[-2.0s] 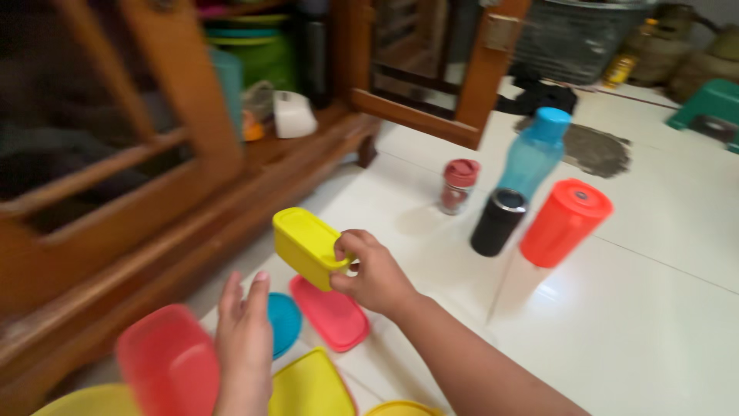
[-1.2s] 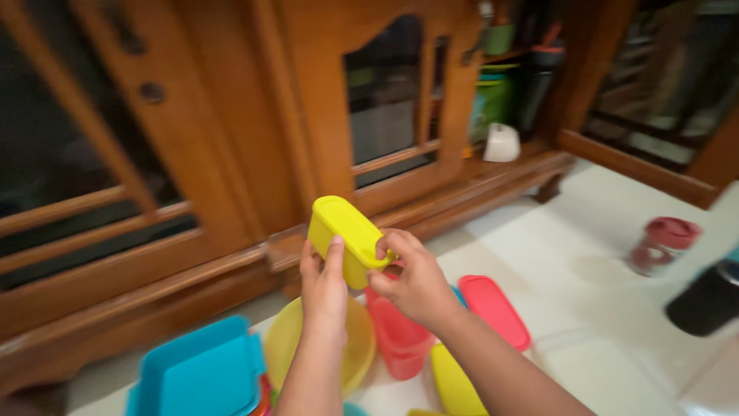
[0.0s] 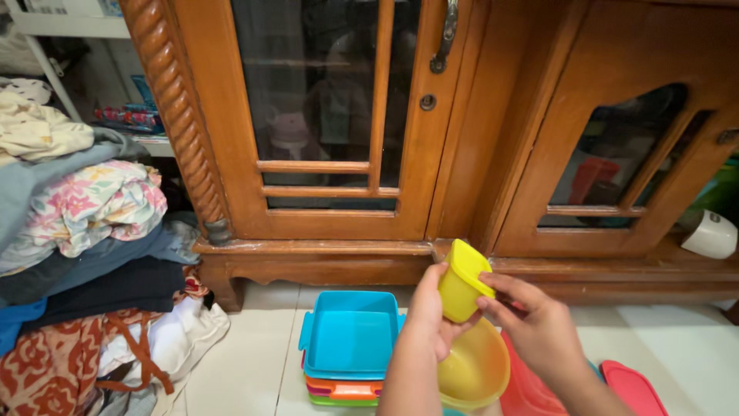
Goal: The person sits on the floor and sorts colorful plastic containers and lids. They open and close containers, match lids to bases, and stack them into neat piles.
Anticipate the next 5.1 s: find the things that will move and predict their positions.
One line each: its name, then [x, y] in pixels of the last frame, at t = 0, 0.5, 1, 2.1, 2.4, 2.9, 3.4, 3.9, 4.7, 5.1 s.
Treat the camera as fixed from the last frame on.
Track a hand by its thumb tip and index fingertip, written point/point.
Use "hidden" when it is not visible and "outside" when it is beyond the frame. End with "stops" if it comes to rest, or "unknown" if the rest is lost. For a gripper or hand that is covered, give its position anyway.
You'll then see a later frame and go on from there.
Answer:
small yellow oblong container: [460, 290] [460, 282] [463, 288] [441, 268] [448, 266] [441, 272] [448, 274] [448, 247] [462, 228] [461, 243]
small yellow oblong lid: [472, 266] [478, 263] [477, 263] [534, 252] [535, 252] [519, 272] [530, 278] [524, 253] [533, 238] [533, 249]
left hand: [441, 263]/[467, 268] [442, 253]/[467, 260] [445, 255]/[468, 264] [413, 254]/[440, 257] [420, 249]/[447, 250] [420, 255]/[440, 254] [427, 259]/[450, 260] [424, 231]/[455, 233] [438, 214]/[459, 212] [432, 233]/[455, 234]
right hand: [483, 302]/[486, 277] [481, 290]/[484, 270] [485, 285]/[487, 268] [593, 250]/[567, 247] [590, 252]/[566, 248] [564, 268]/[547, 264] [579, 275]/[558, 270] [580, 257]/[556, 251] [586, 246]/[564, 239] [585, 256]/[564, 252]

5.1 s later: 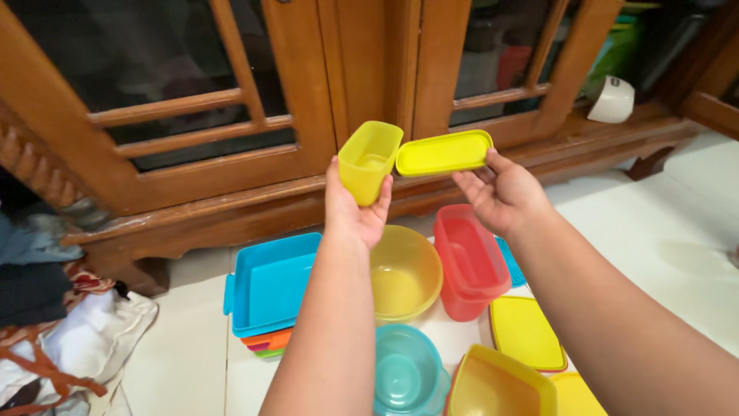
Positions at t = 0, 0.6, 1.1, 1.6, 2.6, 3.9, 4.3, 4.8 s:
small yellow oblong container: [368, 163] [354, 188] [389, 183] [419, 186] [465, 206] [485, 218] [445, 220] [408, 217]
small yellow oblong lid: [443, 153] [430, 174] [493, 181] [605, 305] [591, 285] hidden [597, 269] [597, 269]
left hand: [334, 158]/[361, 154] [327, 187]/[355, 181] [358, 182]/[391, 183] [389, 185]/[421, 184] [436, 205]/[467, 207] [456, 214]/[485, 218] [409, 217]/[444, 224] [362, 201]/[402, 213]
right hand: [491, 149]/[472, 149] [474, 167]/[457, 168] [539, 160]/[527, 160] [627, 270]/[620, 273] [602, 303]/[593, 294] [559, 199]/[549, 194] [482, 189]/[474, 191] [452, 199]/[446, 196]

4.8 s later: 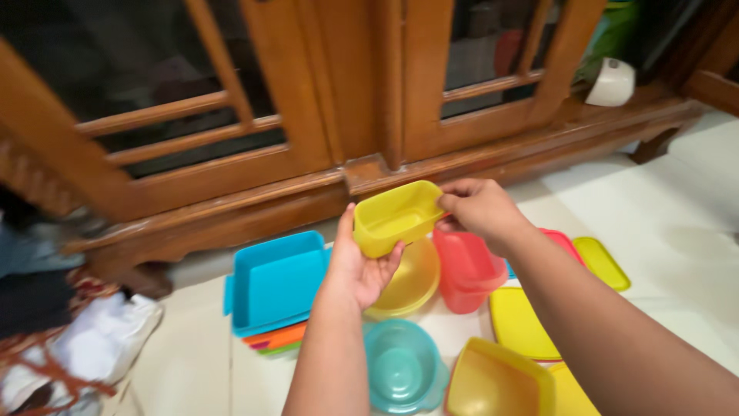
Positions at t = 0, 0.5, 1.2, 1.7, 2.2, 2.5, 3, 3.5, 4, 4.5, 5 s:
small yellow oblong container: [398, 218] [374, 210] [360, 226] [355, 256] [298, 330] [289, 383] [306, 389] [322, 386] [325, 378] stops
left hand: [350, 205]/[392, 215] [319, 184]/[348, 203] [318, 203]/[334, 213] [322, 233]/[336, 248] [277, 314]/[284, 328] [267, 364]/[273, 378] [279, 382]/[281, 394] [292, 379]/[295, 392] [275, 370]/[278, 391] [172, 329]/[142, 346] [245, 293]/[227, 299]
right hand: [442, 198]/[436, 196] [415, 207]/[412, 195] [401, 219]/[401, 211] [395, 244]/[394, 235] [334, 314]/[331, 301] [314, 360]/[316, 354] [330, 358]/[329, 357] [344, 356]/[342, 353] [339, 349]/[341, 346] [292, 320]/[315, 318] [326, 288]/[335, 259]

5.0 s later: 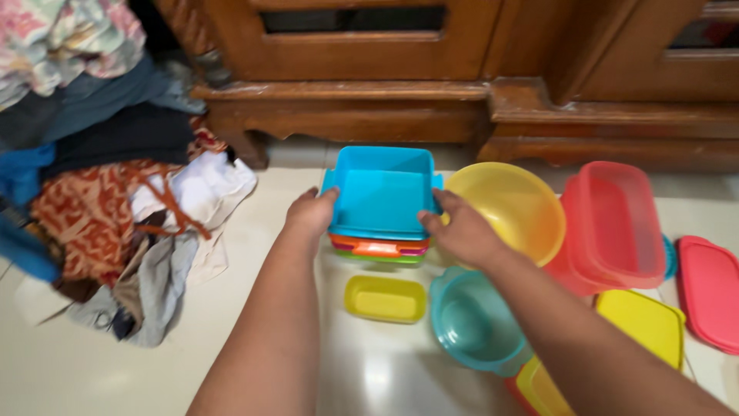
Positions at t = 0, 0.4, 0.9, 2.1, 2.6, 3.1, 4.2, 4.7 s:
stack of colorful square containers with blue top: [382, 202] [384, 197] [376, 192] [372, 193] [374, 191] [373, 192] [371, 136] [363, 160]
left hand: [335, 189]/[314, 188] [338, 198]/[331, 190] [334, 187]/[320, 189] [329, 196]/[317, 193] [327, 195]/[326, 208] [324, 197]/[332, 214] [296, 82]/[307, 140] [304, 113]/[312, 158]
right hand: [420, 213]/[436, 185] [421, 215]/[435, 188] [418, 217]/[431, 190] [414, 220]/[425, 195] [416, 209]/[426, 211] [411, 201]/[422, 202] [447, 100]/[411, 132] [430, 130]/[404, 157]

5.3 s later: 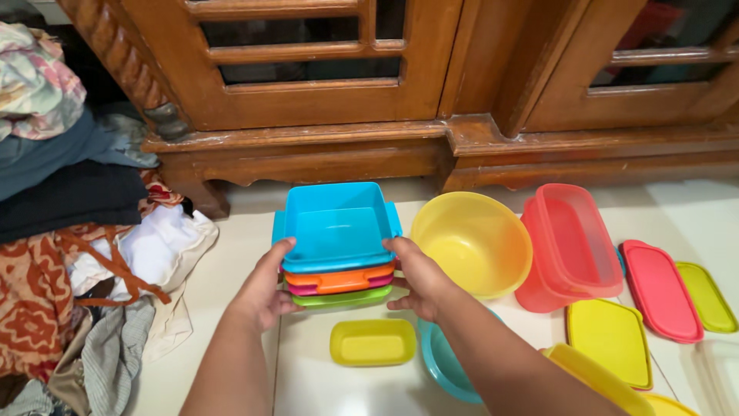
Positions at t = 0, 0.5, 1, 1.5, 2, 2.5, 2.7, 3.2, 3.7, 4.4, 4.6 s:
small yellow oblong container: [373, 343] [373, 343] [365, 341] [340, 337] [346, 332] [308, 315] stops
teal round bowl: [450, 361] [450, 361] [450, 361] [450, 361] [450, 361] [450, 361] [538, 398] [498, 363] [452, 345] [442, 329] [442, 329]
left hand: [290, 239]/[295, 250] [300, 245]/[302, 244] [301, 238]/[300, 240] [304, 243]/[303, 246] [302, 242]/[302, 246] [297, 233]/[298, 247] [291, 223]/[270, 240] [377, 207]/[372, 199] [402, 237]/[389, 210] [402, 244]/[400, 219] [409, 240]/[401, 212]
right hand: [385, 241]/[389, 246] [391, 246]/[394, 239] [376, 311]/[400, 294] [383, 343]/[356, 309] [385, 357]/[367, 300] [430, 378]/[418, 296] [454, 371]/[442, 311] [495, 337]/[488, 319] [471, 336]/[469, 317] [499, 272]/[490, 279] [502, 278]/[495, 287]

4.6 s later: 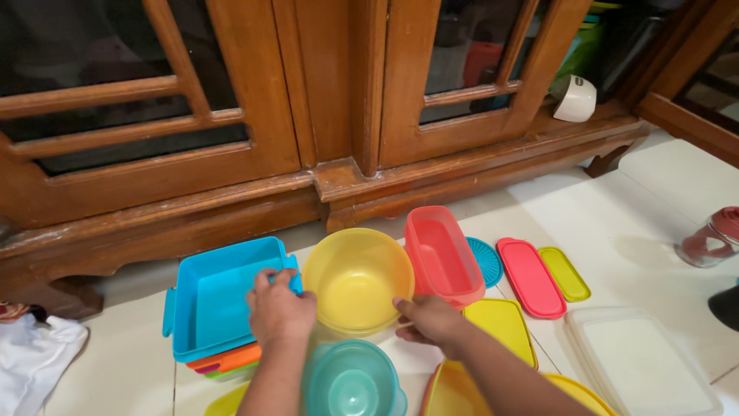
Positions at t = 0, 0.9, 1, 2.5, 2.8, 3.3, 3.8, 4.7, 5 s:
stack of colorful square containers with blue top: [231, 305] [243, 294] [243, 294] [243, 294] [243, 294] [243, 294] [243, 294] hidden hidden
stacked red oblong containers: [443, 257] [435, 247] [434, 245] [443, 251] stops
yellow rectangular container nested in a red one: [453, 393] [453, 393] [453, 393] [439, 367] [435, 363] [430, 353] [429, 346] [415, 357] [415, 357]
left hand: [301, 292]/[289, 266] [429, 273]/[411, 258] [430, 271]/[410, 256] [403, 329]/[403, 326] [394, 329]/[393, 329] [392, 329]/[392, 334] [398, 318]/[388, 328] [519, 372]/[521, 344] [529, 389]/[520, 352]
right hand: [400, 302]/[400, 313] [458, 271]/[463, 237] [457, 266]/[464, 235] [476, 334]/[459, 322] [473, 349]/[471, 339] [472, 349]/[462, 349] [475, 343]/[470, 349] [536, 326]/[536, 294] [536, 307]/[528, 281]

